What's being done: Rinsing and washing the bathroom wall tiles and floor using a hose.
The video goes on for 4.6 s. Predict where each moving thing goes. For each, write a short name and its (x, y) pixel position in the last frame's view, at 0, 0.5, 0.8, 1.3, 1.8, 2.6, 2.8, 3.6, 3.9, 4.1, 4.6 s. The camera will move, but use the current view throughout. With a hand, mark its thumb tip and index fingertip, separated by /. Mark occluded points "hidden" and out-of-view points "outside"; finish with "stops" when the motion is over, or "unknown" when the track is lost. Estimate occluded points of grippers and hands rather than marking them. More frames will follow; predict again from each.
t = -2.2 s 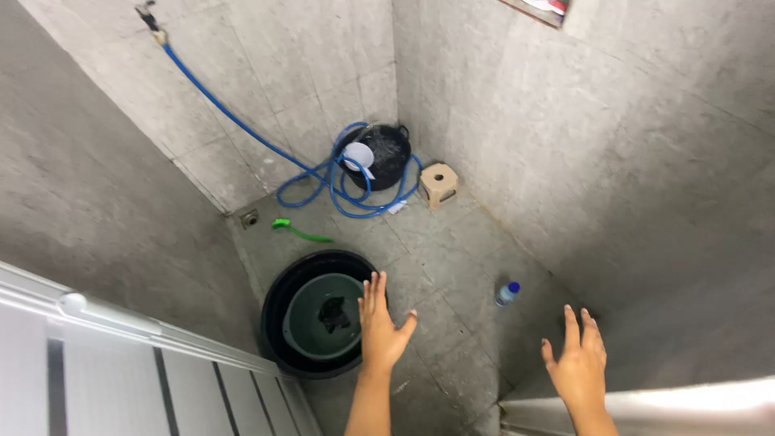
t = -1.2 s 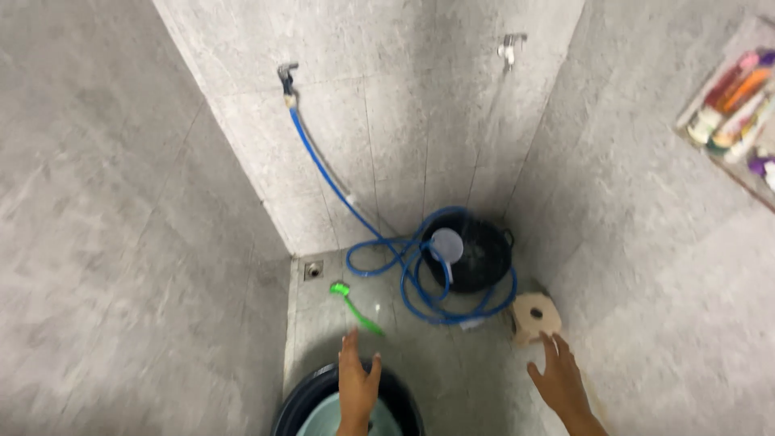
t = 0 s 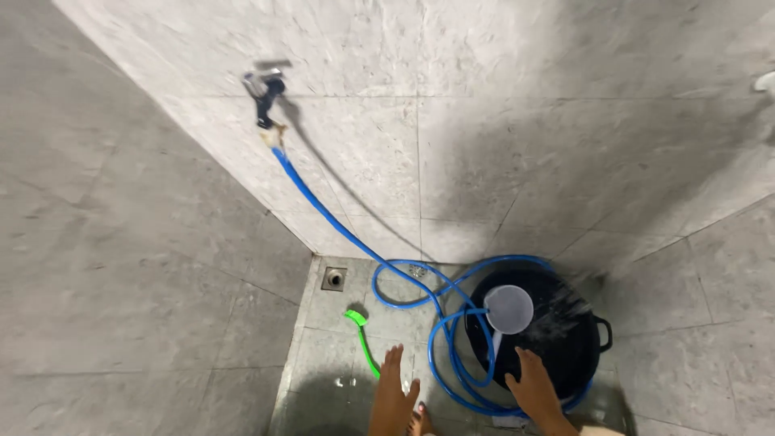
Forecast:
blue water hose: (438, 303) (438, 303) (438, 303) (444, 321) (452, 332) (428, 308) (409, 317) (434, 370) (461, 329) (483, 325) (535, 285)
left hand: (417, 380)/(400, 344) (413, 366)/(400, 340) (407, 376)/(394, 354) (446, 319)/(443, 304) (460, 320)/(457, 320) (424, 311)/(424, 313) (414, 322)/(419, 324) (451, 287)/(459, 293) (470, 239)/(479, 244) (478, 246)/(489, 249) (534, 213)/(533, 216)
right hand: (504, 373)/(517, 345) (474, 334)/(477, 335) (470, 309)/(473, 313) (471, 324)/(480, 318) (475, 341)/(482, 331) (445, 307)/(443, 303) (472, 302)/(470, 300) (461, 393)/(458, 412) (511, 348)/(529, 388) (560, 343)/(577, 381) (676, 357)/(680, 342)

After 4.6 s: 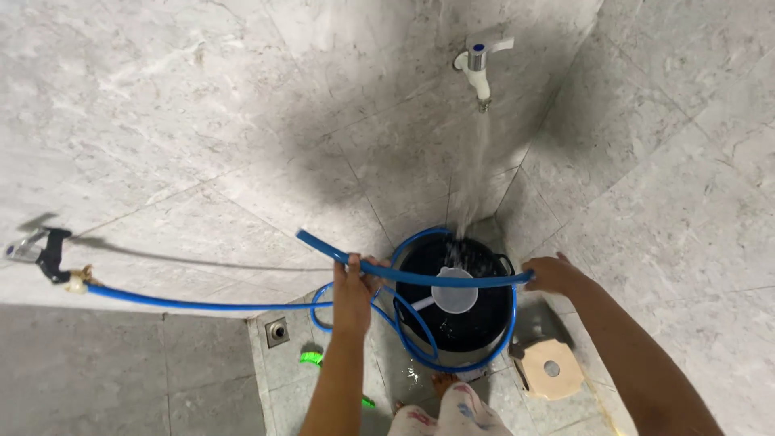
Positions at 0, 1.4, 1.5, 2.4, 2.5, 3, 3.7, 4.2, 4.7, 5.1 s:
blue water hose: (418, 279) (266, 374) (277, 368) (354, 232) (360, 227) (380, 237) (373, 276) (363, 311) (327, 316) (306, 319)
left hand: (354, 257)/(358, 256) (66, 361)/(91, 330) (92, 351)/(114, 319) (353, 260)/(355, 250) (361, 256)/(364, 246) (386, 255)/(387, 245) (384, 280)/(372, 276) (309, 346)/(269, 320) outside/(178, 417) outside
right hand: (524, 291)/(524, 276) (342, 320)/(340, 301) (358, 331)/(366, 309) (487, 88)/(507, 47) (485, 79)/(502, 40) (483, 98)/(503, 54) (341, 250)/(342, 276) (272, 268)/(297, 297) (223, 264)/(245, 293) (182, 265)/(210, 294)

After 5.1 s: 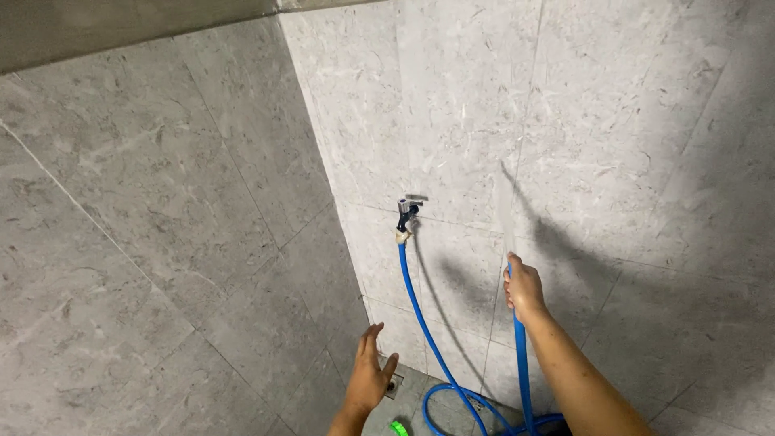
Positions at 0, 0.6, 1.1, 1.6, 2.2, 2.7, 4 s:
blue water hose: (522, 357) (551, 282) (560, 245) (620, 248) (585, 192) (504, 143) (424, 138)
left hand: (396, 355)/(380, 324) (395, 371)/(378, 348) (413, 320)/(396, 295) (560, 189)/(566, 153) (431, 91)/(407, 75) (379, 83)/(359, 72) (345, 69)/(322, 66)
right hand: (511, 253)/(511, 280) (514, 172)/(517, 201) (521, 135)/(526, 158) (560, 123)/(565, 149) (523, 95)/(532, 120) (452, 55)/(465, 82) (366, 35)/(380, 66)

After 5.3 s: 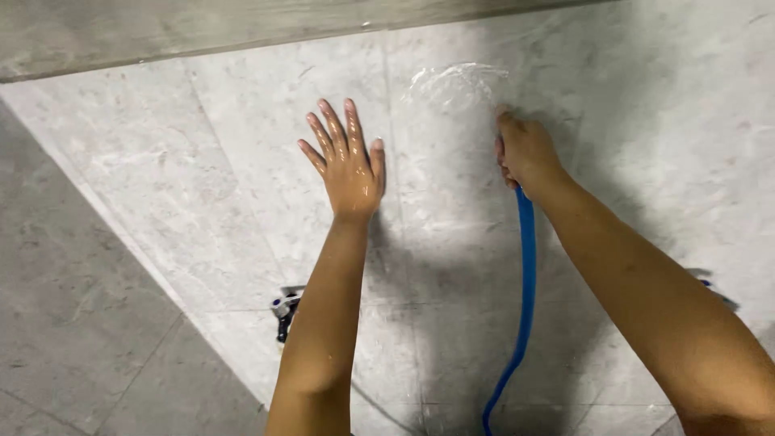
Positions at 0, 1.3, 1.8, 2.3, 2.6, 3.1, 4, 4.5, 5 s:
blue water hose: (528, 279) (598, 415) outside outside outside outside outside outside outside
left hand: (378, 139)/(346, 102) (578, 337)/(571, 321) (420, 367)/(452, 366) (400, 387)/(398, 373) (385, 416)/(386, 405) (345, 433)/(351, 421) outside/(326, 426) (335, 433)/(339, 422) (427, 415)/(425, 405)
right hand: (498, 109)/(502, 150) (599, 279)/(592, 306) (436, 355)/(436, 384) (377, 375)/(378, 403) (367, 403)/(363, 430) (327, 422)/(323, 435) (296, 426)/outside (309, 416)/(305, 435) (396, 388)/(385, 402)

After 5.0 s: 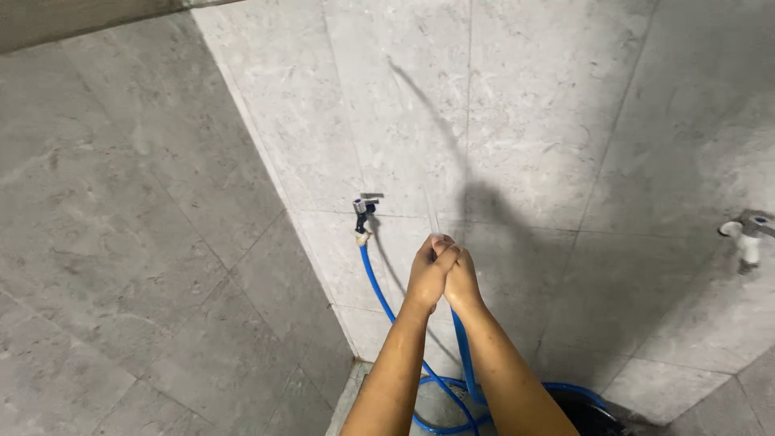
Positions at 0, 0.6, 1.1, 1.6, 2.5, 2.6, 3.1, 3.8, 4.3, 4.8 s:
blue water hose: (464, 357) (579, 370) (635, 325) (590, 240) (639, 250) (637, 241) (679, 222) outside outside outside
left hand: (455, 248)/(456, 247) (604, 269)/(603, 270) (596, 193)/(605, 163) (464, 69)/(453, 38) (597, 34)/outside (616, 97)/(644, 62) (680, 72)/(717, 31) outside outside outside
right hand: (437, 240)/(428, 252) (580, 260)/(563, 269) (605, 209)/(598, 239) (583, 151)/(570, 168) (588, 138)/(590, 150) (610, 127)/(610, 137) (742, 71)/(726, 90) outside outside outside

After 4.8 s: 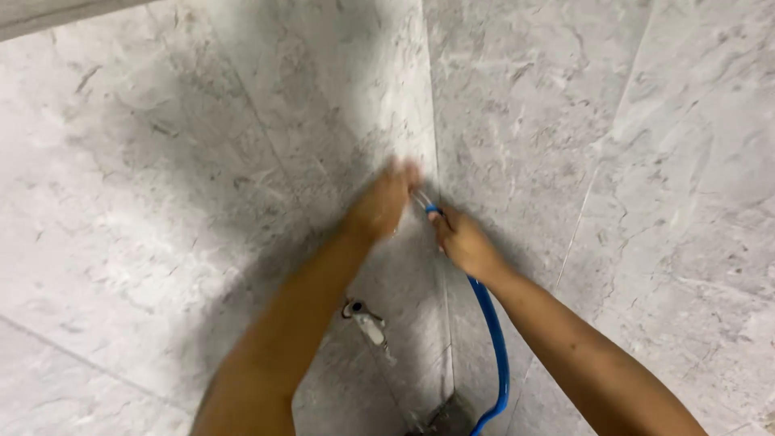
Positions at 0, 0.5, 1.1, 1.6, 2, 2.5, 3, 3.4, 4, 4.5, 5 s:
blue water hose: (499, 345) (491, 406) outside outside outside outside outside outside outside outside outside
left hand: (398, 199)/(414, 169) (371, 236)/(383, 218) (297, 400)/(319, 372) outside/(293, 429) outside/(268, 408) (252, 422)/(256, 387) outside outside outside outside unknown
right hand: (431, 214)/(427, 219) (424, 277)/(423, 283) (433, 340)/(429, 339) (483, 365)/(477, 383) (389, 423)/outside (383, 423)/outside outside outside outside outside outside

